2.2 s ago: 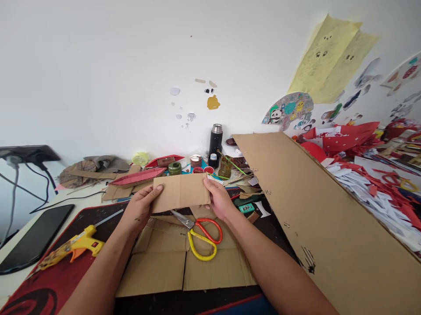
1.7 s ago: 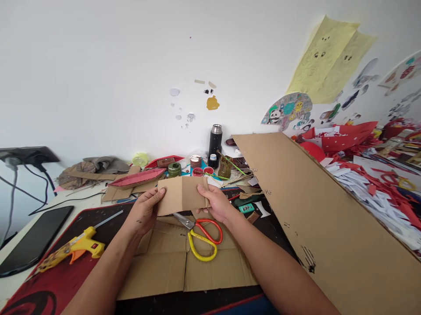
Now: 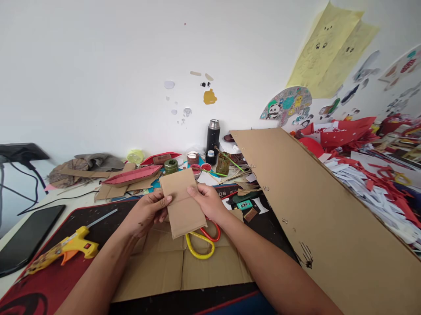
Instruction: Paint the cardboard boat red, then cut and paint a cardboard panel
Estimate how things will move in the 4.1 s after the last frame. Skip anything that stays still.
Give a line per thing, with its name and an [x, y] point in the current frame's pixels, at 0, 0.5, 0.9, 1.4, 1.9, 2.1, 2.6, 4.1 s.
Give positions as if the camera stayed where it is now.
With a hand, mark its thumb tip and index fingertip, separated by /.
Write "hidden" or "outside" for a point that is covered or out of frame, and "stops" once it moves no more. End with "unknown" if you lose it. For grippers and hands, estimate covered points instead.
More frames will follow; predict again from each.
small rectangular cardboard panel: [183, 202] [183, 201] [178, 200] [179, 198] [170, 189] [171, 193] [173, 191] [158, 173]
left hand: [176, 196]/[173, 202] [177, 192]/[170, 205] [172, 188]/[170, 199] [172, 186]/[169, 197] [154, 180]/[153, 184] [153, 182]/[149, 186] [157, 184]/[155, 191] [145, 182]/[142, 181]
right hand: [184, 188]/[188, 197] [188, 185]/[188, 194] [185, 188]/[189, 198] [187, 185]/[191, 196] [183, 190]/[193, 201] [185, 189]/[193, 198] [193, 180]/[196, 190] [192, 183]/[191, 195]

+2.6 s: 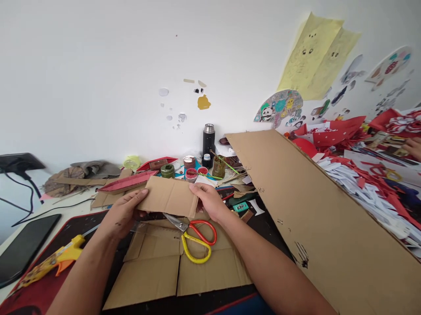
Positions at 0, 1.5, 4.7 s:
small rectangular cardboard panel: [168, 196] [153, 178] [183, 208]
left hand: [152, 190]/[151, 197] [140, 188]/[138, 187] [159, 199]/[160, 202]
right hand: [188, 184]/[192, 194] [187, 187]/[187, 199] [178, 177]/[178, 187]

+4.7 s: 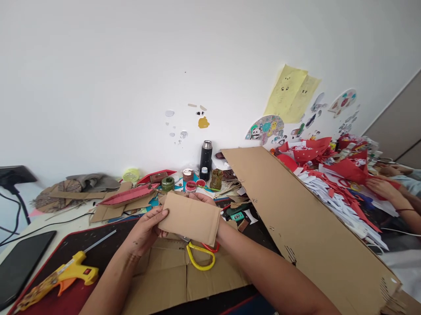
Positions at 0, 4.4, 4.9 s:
right hand: [186, 190]/[183, 199] [197, 157]/[198, 164] [197, 157]/[197, 163]

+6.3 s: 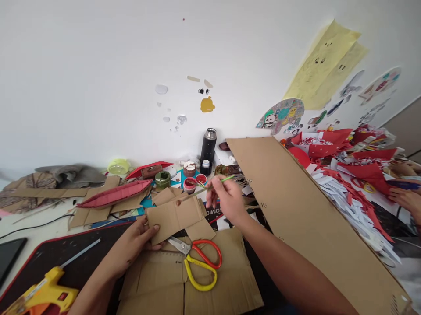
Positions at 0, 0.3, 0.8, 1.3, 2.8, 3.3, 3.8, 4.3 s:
thin green paintbrush: [207, 188] [194, 207] [198, 208] [197, 203] [200, 202] [206, 200] [189, 205] [192, 215]
left hand: [167, 227]/[163, 216] [166, 232]/[164, 213] [165, 236]/[165, 212] [166, 236]/[165, 215] [166, 236]/[165, 215] [167, 234]/[165, 214] stops
right hand: [213, 175]/[205, 187] [200, 200]/[191, 210] [203, 201]/[195, 209] [202, 195]/[194, 203] [202, 195]/[194, 204] [208, 192]/[200, 200] [194, 195]/[186, 204] [198, 204]/[191, 215]

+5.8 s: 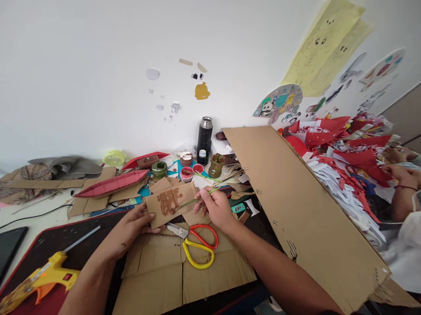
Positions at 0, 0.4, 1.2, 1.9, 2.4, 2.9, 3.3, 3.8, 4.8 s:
thin green paintbrush: [197, 199] [198, 199] [189, 208] [202, 204] [196, 206] [201, 198] [203, 206] [206, 200] [192, 199]
right hand: [200, 188]/[196, 199] [202, 188]/[197, 198] [192, 196]/[188, 208] [203, 193]/[200, 205] [197, 195]/[195, 208] [203, 188]/[199, 200] [206, 193]/[204, 207] [208, 185]/[206, 199] [195, 189]/[192, 201]

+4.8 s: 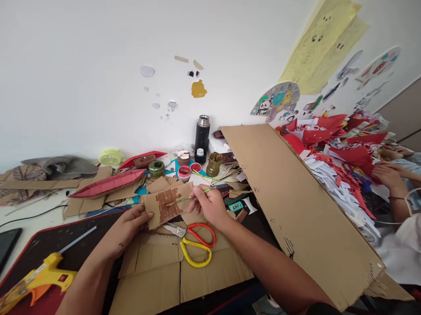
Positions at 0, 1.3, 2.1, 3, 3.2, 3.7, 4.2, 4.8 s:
thin green paintbrush: [189, 198] [203, 183] [197, 193] [191, 194] [183, 188] [194, 193] [197, 186] [196, 185]
left hand: [159, 218]/[153, 216] [159, 213]/[160, 206] [157, 215]/[152, 215] [158, 214]/[159, 210] [158, 214]/[158, 210] [161, 214]/[156, 215] [158, 216]/[159, 209] [158, 216]/[158, 209]
right hand: [192, 187]/[190, 200] [205, 173]/[202, 185] [199, 180]/[198, 194] [191, 180]/[190, 193] [187, 177]/[184, 190] [196, 180]/[194, 193] [200, 176]/[195, 188] [200, 175]/[195, 186]

